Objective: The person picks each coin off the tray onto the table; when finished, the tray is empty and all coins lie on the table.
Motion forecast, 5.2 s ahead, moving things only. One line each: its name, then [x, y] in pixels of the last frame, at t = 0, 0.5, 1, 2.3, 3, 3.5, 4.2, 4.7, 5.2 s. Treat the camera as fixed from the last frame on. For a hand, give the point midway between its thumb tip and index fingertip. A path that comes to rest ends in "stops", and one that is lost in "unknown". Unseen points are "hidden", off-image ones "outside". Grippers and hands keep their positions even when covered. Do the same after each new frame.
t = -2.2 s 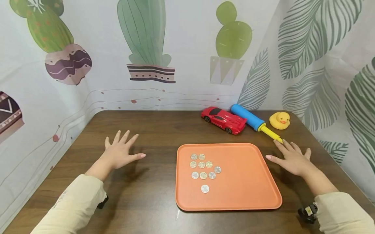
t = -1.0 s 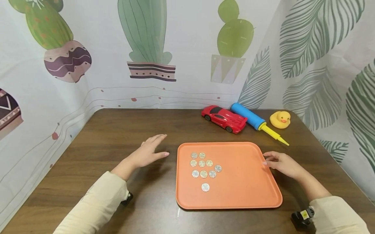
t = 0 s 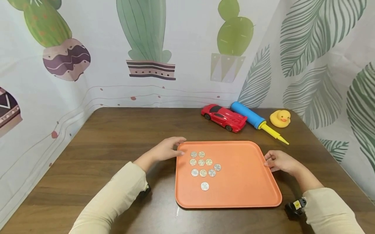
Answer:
small metal coin: [194, 154] [194, 154] [194, 154] [193, 151] [177, 139] [169, 144] stops
left hand: [186, 147] [193, 150] [194, 154] [194, 149] [178, 138] [169, 143] [167, 143] [171, 140] [181, 139]

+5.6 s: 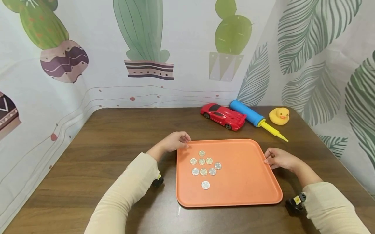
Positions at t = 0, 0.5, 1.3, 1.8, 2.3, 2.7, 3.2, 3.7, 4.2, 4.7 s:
small metal coin: [202, 153] [202, 153] [202, 153] [202, 153] [201, 153] [200, 151] [191, 142] [175, 138] [161, 138] [155, 142]
left hand: [190, 144] [196, 146] [202, 153] [203, 154] [203, 154] [202, 151] [193, 140] [176, 136] [162, 136] [155, 140]

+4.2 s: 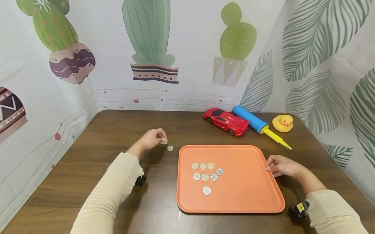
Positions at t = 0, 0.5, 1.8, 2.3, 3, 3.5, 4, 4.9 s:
small metal coin: [164, 141] [157, 144] stops
left hand: [164, 139] [158, 143] [158, 146] [159, 143] [174, 145] [186, 151] [195, 160] [196, 166]

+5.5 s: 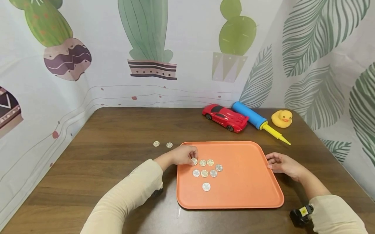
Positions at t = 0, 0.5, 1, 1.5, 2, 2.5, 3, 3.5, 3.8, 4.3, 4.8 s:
small metal coin: [195, 161] [193, 159] [183, 148] [167, 141] [153, 139] [146, 142] [144, 144] stops
left hand: [195, 162] [195, 158] [184, 147] [167, 140] [153, 138] [146, 141] [143, 143] [142, 143] [141, 143] [145, 141] [160, 143]

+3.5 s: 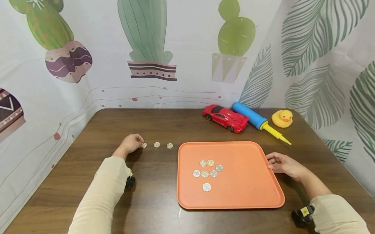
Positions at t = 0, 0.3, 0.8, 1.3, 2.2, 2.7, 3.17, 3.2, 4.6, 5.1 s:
small metal coin: [203, 163] [203, 163] [203, 163] [203, 163] [203, 163] [203, 163] [203, 163] [203, 163] [199, 160] [186, 146]
left hand: [143, 144] [142, 143] [145, 142] [160, 143] [189, 155] [199, 161] [203, 163] [203, 163] [200, 159] [187, 146]

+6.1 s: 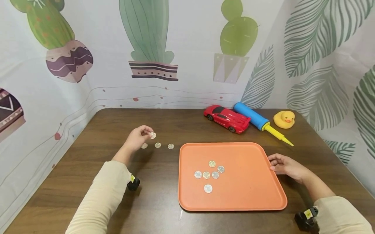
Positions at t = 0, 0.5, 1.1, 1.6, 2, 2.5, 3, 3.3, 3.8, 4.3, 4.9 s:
small metal coin: [152, 135] [137, 138] [128, 144] stops
left hand: [152, 134] [136, 137] [126, 143] [127, 145] [126, 144] [131, 139] [145, 134] [155, 133] [175, 140] [193, 151] [207, 159]

